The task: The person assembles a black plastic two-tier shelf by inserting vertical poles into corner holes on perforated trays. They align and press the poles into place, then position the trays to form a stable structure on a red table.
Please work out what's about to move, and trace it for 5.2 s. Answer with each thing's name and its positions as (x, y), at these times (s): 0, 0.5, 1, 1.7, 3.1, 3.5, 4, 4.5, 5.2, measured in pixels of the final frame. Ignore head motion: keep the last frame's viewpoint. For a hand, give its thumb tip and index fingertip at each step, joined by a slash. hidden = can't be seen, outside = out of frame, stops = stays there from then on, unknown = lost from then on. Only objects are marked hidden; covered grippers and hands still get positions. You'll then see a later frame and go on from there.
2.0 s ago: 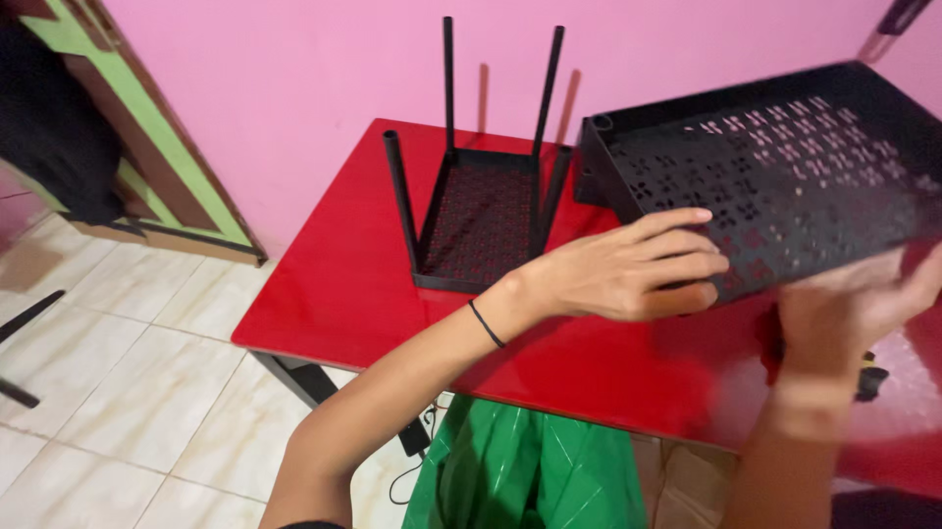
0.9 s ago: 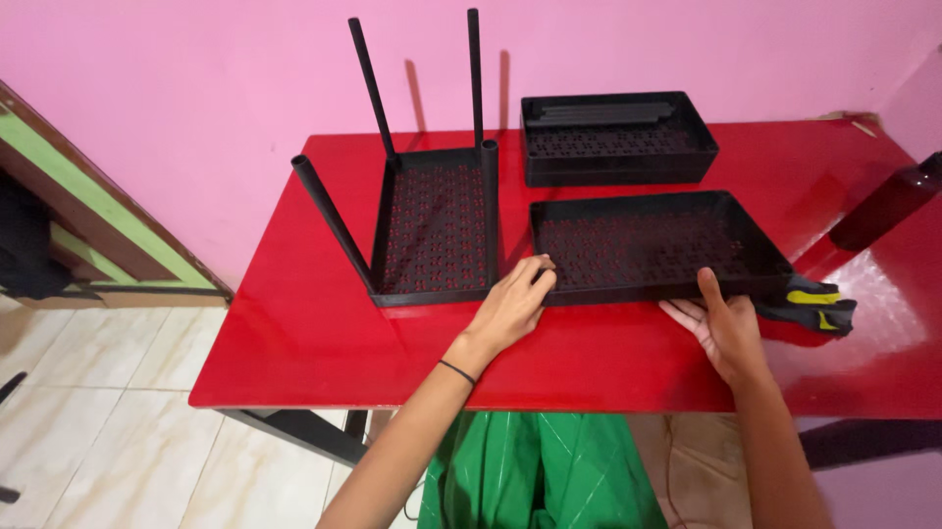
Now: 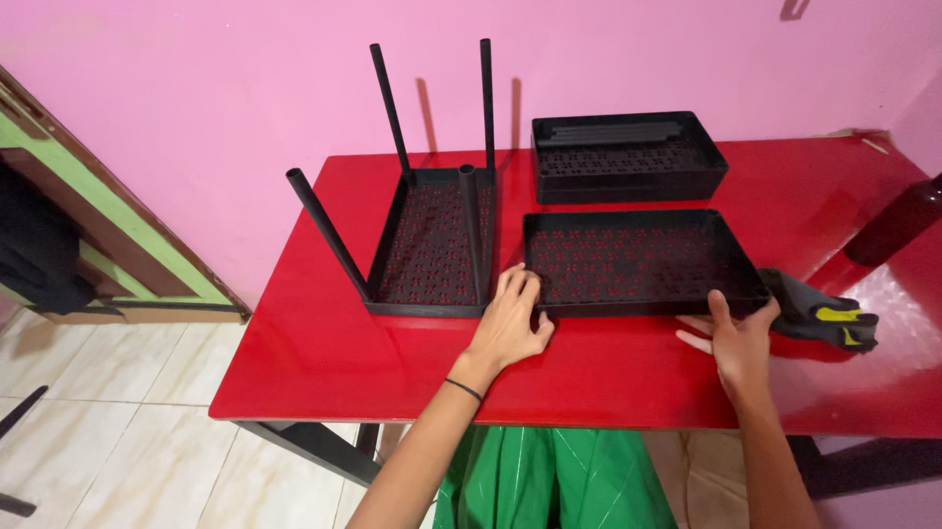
black perforated tray: (636, 263) (638, 262) (637, 296) stops
stacked black trays holding loose poles: (626, 157) (626, 157) (626, 157) (626, 157) (627, 165) (619, 168) (622, 170) (627, 166) (633, 230)
left hand: (541, 316)/(536, 283) (548, 293)/(533, 268) (518, 196)/(512, 195) (539, 204)/(537, 197) (537, 207)/(529, 195) (531, 201)/(527, 194) (532, 202)/(530, 197) (534, 202)/(531, 198) (537, 279)/(522, 260)
right hand: (715, 295)/(768, 284) (727, 296)/(791, 293) (749, 213)/(746, 201) (733, 194)/(739, 179) (726, 200)/(724, 198) (722, 196)/(712, 210) (727, 191)/(716, 201) (745, 190)/(730, 190) (761, 251)/(746, 253)

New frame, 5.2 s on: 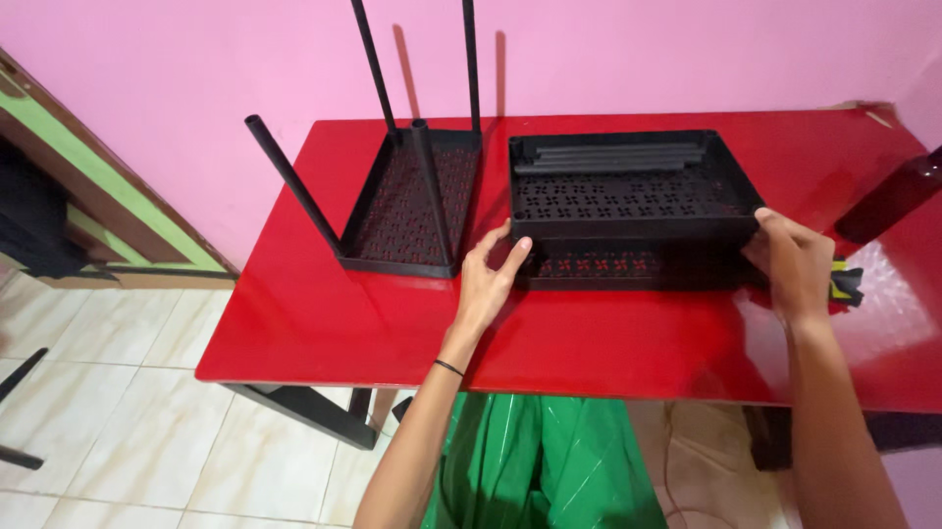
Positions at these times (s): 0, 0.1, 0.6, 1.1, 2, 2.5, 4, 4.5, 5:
black perforated tray: (636, 267) (636, 267) (636, 267) (636, 267) (630, 266) (627, 255) (613, 189) (614, 181) (616, 177)
stacked black trays holding loose poles: (630, 188) (632, 195) (633, 207) (640, 212) (634, 198) (631, 187) (615, 122) stops
left hand: (526, 244)/(511, 224) (528, 258)/(512, 233) (539, 298)/(510, 236) (532, 293)/(519, 249) (517, 258)/(509, 223) (514, 243)/(508, 214) (520, 180)/(513, 167) (521, 182)/(517, 174) (527, 171)/(518, 175)
right hand: (769, 213)/(753, 216) (772, 221)/(760, 222) (759, 244)/(765, 237) (760, 245)/(772, 243) (719, 270)/(737, 234) (713, 259)/(729, 229) (681, 184)/(734, 149) (678, 188)/(728, 146) (671, 188)/(711, 144)

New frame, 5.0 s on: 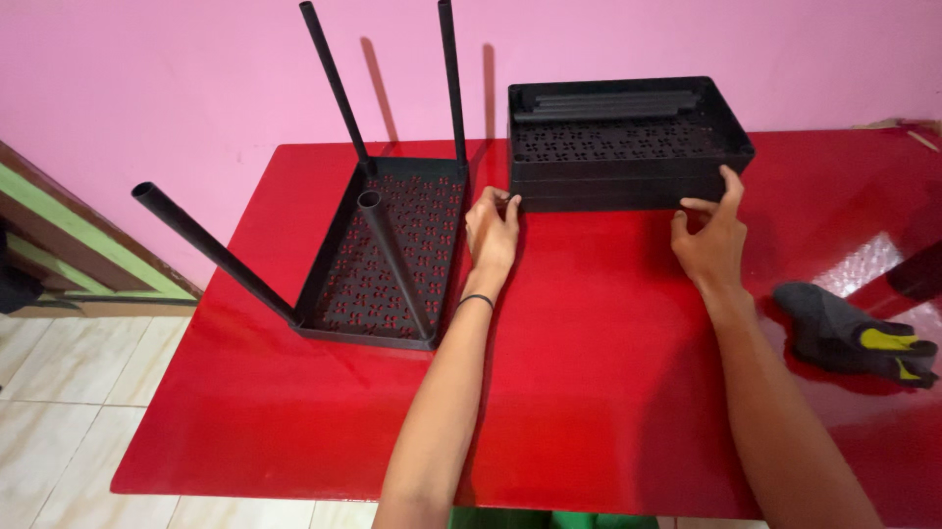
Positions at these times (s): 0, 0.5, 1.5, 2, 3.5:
black tray with four upright poles: (387, 250) (387, 250) (330, 318) (358, 375) (385, 341)
left hand: (516, 195)/(505, 199) (515, 200)/(496, 197) (429, 314)/(413, 292) (447, 390)/(434, 373) (531, 378)/(519, 349)
right hand: (680, 213)/(728, 164) (682, 209)/(710, 171) (589, 229)/(590, 190) (525, 301)/(530, 329) (528, 311)/(530, 322)

